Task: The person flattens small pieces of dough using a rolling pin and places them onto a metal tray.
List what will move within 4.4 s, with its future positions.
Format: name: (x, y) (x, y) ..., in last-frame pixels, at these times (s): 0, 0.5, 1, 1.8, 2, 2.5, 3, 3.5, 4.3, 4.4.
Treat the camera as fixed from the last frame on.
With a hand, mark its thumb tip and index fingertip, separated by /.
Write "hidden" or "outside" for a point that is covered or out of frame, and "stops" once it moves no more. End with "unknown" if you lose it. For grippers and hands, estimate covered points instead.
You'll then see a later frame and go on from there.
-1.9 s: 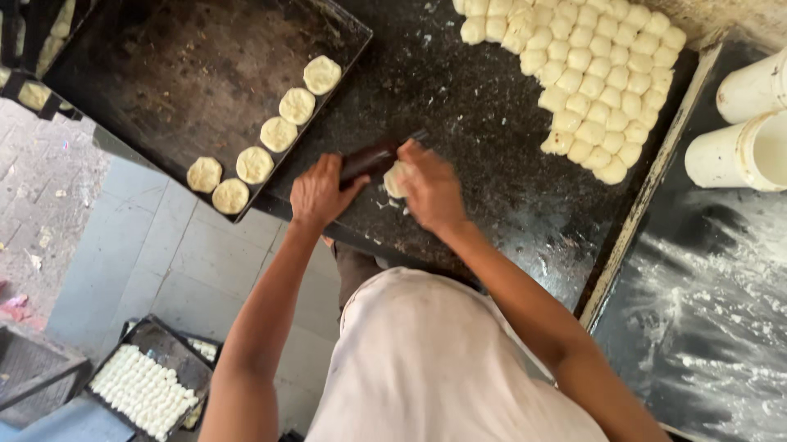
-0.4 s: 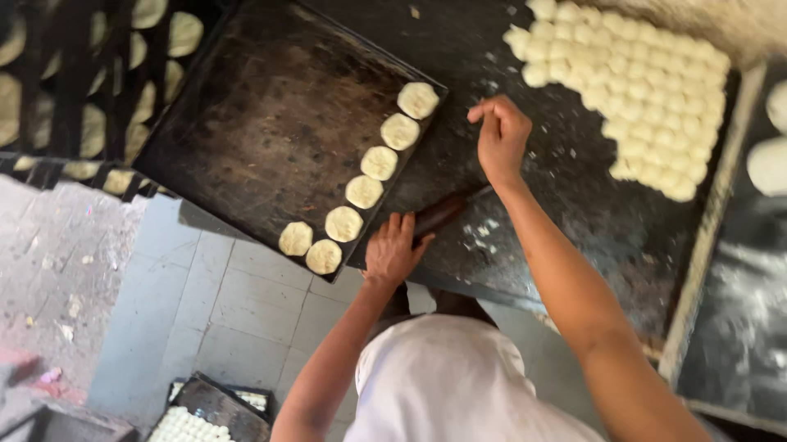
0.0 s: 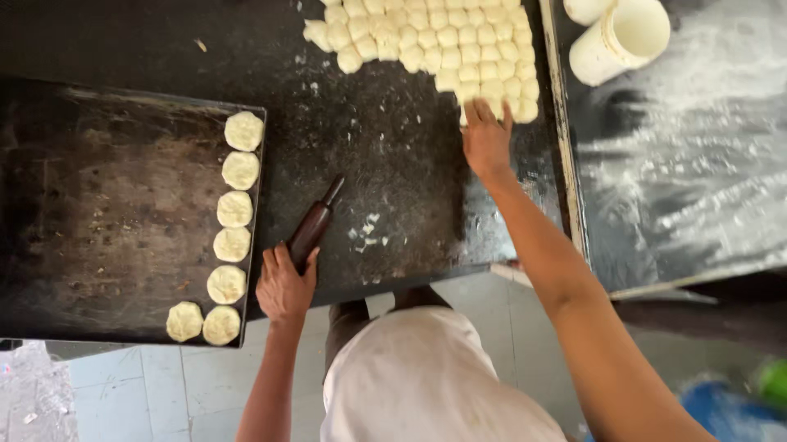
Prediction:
dark wooden rolling pin: (310, 231) (307, 222) (308, 218) (330, 242) (293, 230) (312, 226) (311, 229) (298, 217) (300, 204) (311, 221)
small dough piece: (471, 117) (391, 196) (358, 213) (358, 214) (349, 224) (155, 275) (165, 265) stops
small dough piece: hidden hidden hidden hidden hidden hidden hidden (419, 120) (359, 195) (369, 219)
left hand: (316, 251)/(281, 246) (316, 233)/(281, 238) (319, 235)/(281, 234) (329, 253)/(299, 239) (304, 248)/(273, 248) (311, 258)/(298, 249) (307, 255)/(283, 256) (308, 236)/(272, 239) (314, 232)/(275, 226) (317, 229)/(281, 228)
right hand: (467, 125)/(465, 104) (390, 204)/(384, 176) (361, 248)/(348, 201) (359, 191)/(358, 174) (344, 220)/(341, 212) (189, 259)/(169, 267) (332, 182)/(328, 186) (434, 135)/(425, 120) (361, 250)/(349, 207) (357, 249)/(350, 211)

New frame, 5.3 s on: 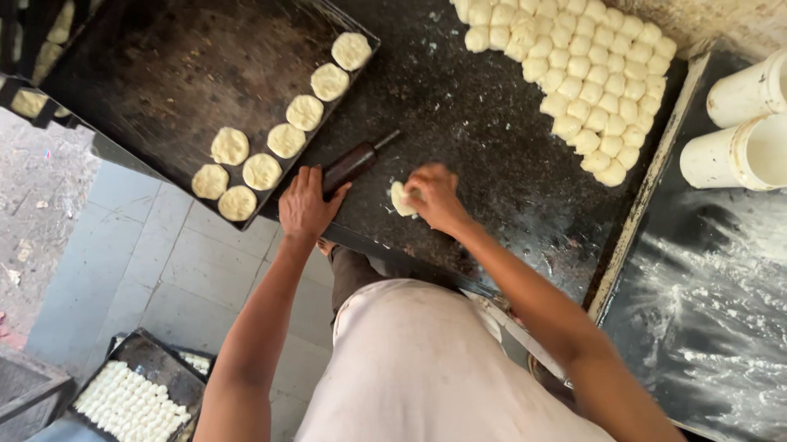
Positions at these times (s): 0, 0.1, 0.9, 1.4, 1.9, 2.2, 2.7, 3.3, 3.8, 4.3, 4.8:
dark wooden rolling pin: (348, 166) (350, 176) (375, 166) (393, 152) (387, 135) (377, 148) (402, 162) (353, 151) (360, 163) (369, 161) (379, 157)
small dough piece: (405, 198) (404, 220) (260, 117) stops
small dough piece: hidden hidden hidden (607, 160) (436, 151) (416, 168) (417, 166) (396, 175) (278, 85) (285, 83) (285, 83)
small dough piece: hidden hidden hidden hidden hidden hidden hidden hidden hidden (482, 13) (456, 160)
left hand: (350, 187)/(321, 174) (349, 192)/(321, 175) (358, 181)/(354, 160) (377, 171)/(364, 141) (378, 168)/(359, 143) (372, 176)/(350, 154) (396, 178)/(368, 151) (354, 172)/(326, 158) (355, 189)/(334, 163) (358, 188)/(338, 163) (375, 178)/(349, 159)
right hand: (403, 198)/(409, 192) (388, 206)/(389, 202) (325, 137)/(321, 129) (593, 144)/(600, 126) (436, 168)/(431, 148) (414, 190)/(410, 154) (439, 121)/(439, 118) (395, 167)/(399, 157) (296, 84)/(285, 89) (450, 42)/(454, 16) (459, 175)/(471, 143)

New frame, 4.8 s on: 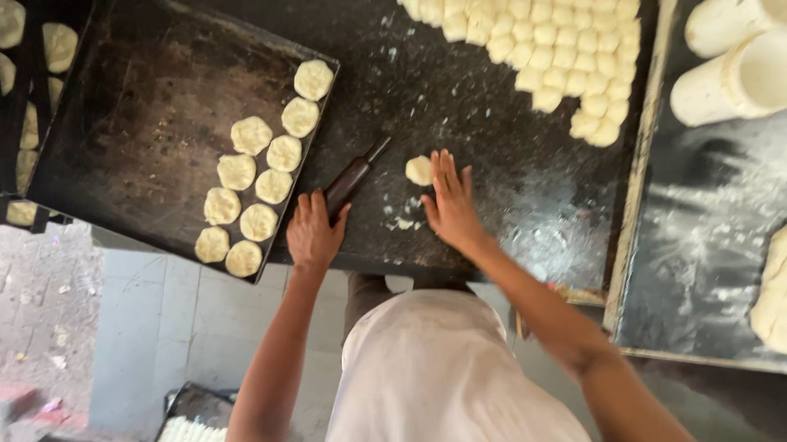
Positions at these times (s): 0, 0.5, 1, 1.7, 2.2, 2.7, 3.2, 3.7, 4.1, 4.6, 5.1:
dark wooden rolling pin: (346, 184) (348, 197) (372, 194) (325, 196) (334, 195) (341, 188) (340, 167) (335, 165) (361, 186) (317, 175) (314, 177)
small dough piece: (421, 171) (396, 205) (392, 210) (309, 171) (248, 93) (252, 86) stops
small dough piece: hidden hidden hidden hidden hidden (514, 51) (414, 166) (386, 181) (381, 202) (377, 208) (233, 36)
left hand: (346, 205)/(317, 192) (350, 210)/(318, 194) (373, 212)/(343, 183) (325, 211)/(297, 193) (329, 217)/(308, 192) (337, 208)/(310, 189) (344, 186)/(310, 175) (343, 194)/(310, 180) (359, 202)/(330, 173) (320, 194)/(289, 179) (314, 202)/(288, 180)
right hand: (425, 187)/(430, 153) (390, 227)/(388, 179) (406, 153)/(402, 145) (311, 159)/(306, 156) (269, 124)/(242, 103) (482, 39)/(485, 17) (419, 170)/(416, 146) (381, 224)/(370, 184) (395, 139)/(389, 126) (374, 197)/(377, 184) (248, 38)/(243, 34)

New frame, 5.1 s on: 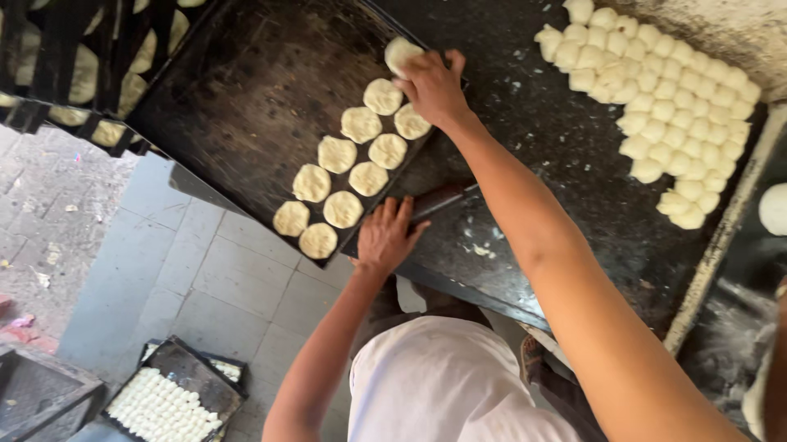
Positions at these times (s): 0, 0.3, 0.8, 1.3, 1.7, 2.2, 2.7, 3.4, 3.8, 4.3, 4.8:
dark wooden rolling pin: (434, 201) (438, 196) (441, 203) (437, 194) (430, 191) (433, 196) (448, 217) (467, 251) (440, 208) (436, 221) (429, 224)
small dough piece: hidden hidden (538, 86) (505, 180) (475, 188) (478, 192) (488, 236) (483, 230) (474, 244) (264, 201) (264, 201)
left hand: (428, 224)/(407, 198) (428, 222)/(411, 196) (437, 223)/(415, 199) (436, 216)/(409, 197) (430, 217)/(403, 198) (429, 219)/(403, 199) (448, 237)/(420, 216) (457, 259)/(442, 227) (431, 232)/(410, 211) (420, 244)/(412, 218) (417, 244)/(399, 215)
right hand: (417, 63)/(412, 57) (432, 84)/(421, 63) (552, 110)/(541, 99) (513, 195)/(504, 178) (493, 208)/(480, 191) (484, 213)/(470, 203) (467, 265)/(481, 229) (507, 223)/(507, 204) (462, 240)/(459, 233) (274, 193)/(260, 188) (538, 95)/(557, 70)

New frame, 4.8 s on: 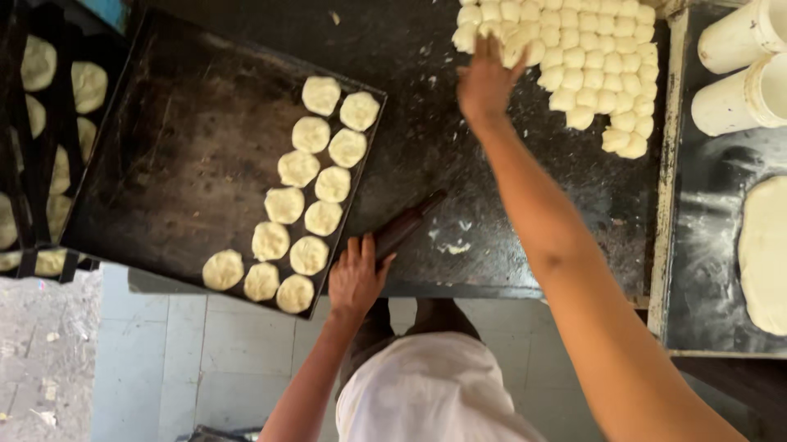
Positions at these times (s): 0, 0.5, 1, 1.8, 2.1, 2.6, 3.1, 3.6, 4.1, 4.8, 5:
dark wooden rolling pin: (397, 231) (394, 211) (403, 216) (446, 228) (396, 217) (391, 213) (407, 222) (393, 219) (395, 220) (391, 214) (392, 204)
small dough piece: (487, 49) (482, 193) (456, 225) (463, 231) (453, 221) (247, 219) (241, 221) (237, 212) stops
left hand: (392, 254)/(366, 232) (402, 233)/(370, 223) (407, 234)/(375, 224) (447, 246)/(417, 218) (405, 244)/(377, 232) (389, 239)/(364, 227) (387, 249)/(379, 235) (388, 244)/(362, 224) (390, 244)/(365, 223) (382, 244)/(361, 223) (393, 232)/(366, 214)
right hand: (461, 76)/(470, 48) (487, 212)/(489, 187) (465, 237)/(450, 208) (474, 192)/(466, 179) (460, 220)/(464, 206) (277, 229)/(272, 221) (255, 245)/(241, 231) (446, 251)/(447, 242) (466, 246)/(457, 236) (347, 200)/(339, 187) (450, 149)/(452, 139)

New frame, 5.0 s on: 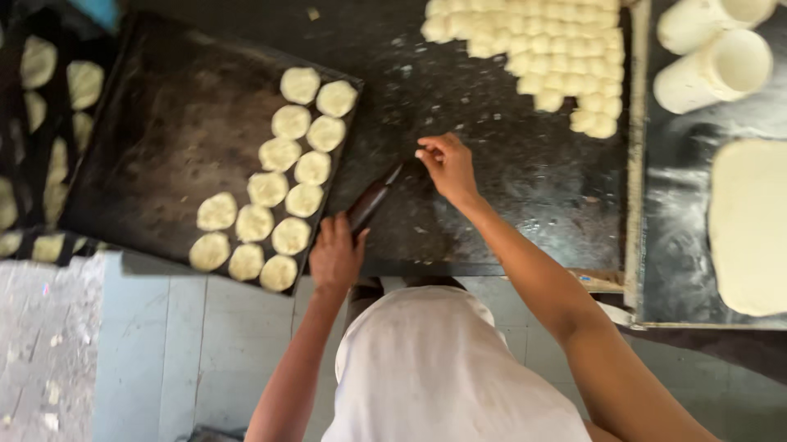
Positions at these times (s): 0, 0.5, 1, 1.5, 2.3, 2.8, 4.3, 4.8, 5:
dark wooden rolling pin: (365, 206) (365, 203) (364, 202) (367, 201) (415, 200) (411, 230) (387, 213) (388, 206) (390, 207)
small dough piece: hidden (504, 67) (424, 178) (423, 183) (240, 179) stops
left hand: (366, 233)/(341, 216) (371, 224)/(340, 213) (370, 221)/(338, 210) (371, 227)/(342, 211) (408, 216)/(384, 195) (405, 241)/(377, 220) (390, 226)/(361, 216) (397, 224)/(366, 222) (398, 221)/(366, 220)
right hand: (418, 152)/(420, 143) (518, 83)/(507, 69) (442, 179)/(436, 156) (435, 191)/(426, 172) (448, 176)/(447, 168) (440, 187)/(439, 167) (491, 117)/(504, 129) (480, 191)/(474, 168) (467, 172)/(461, 151)

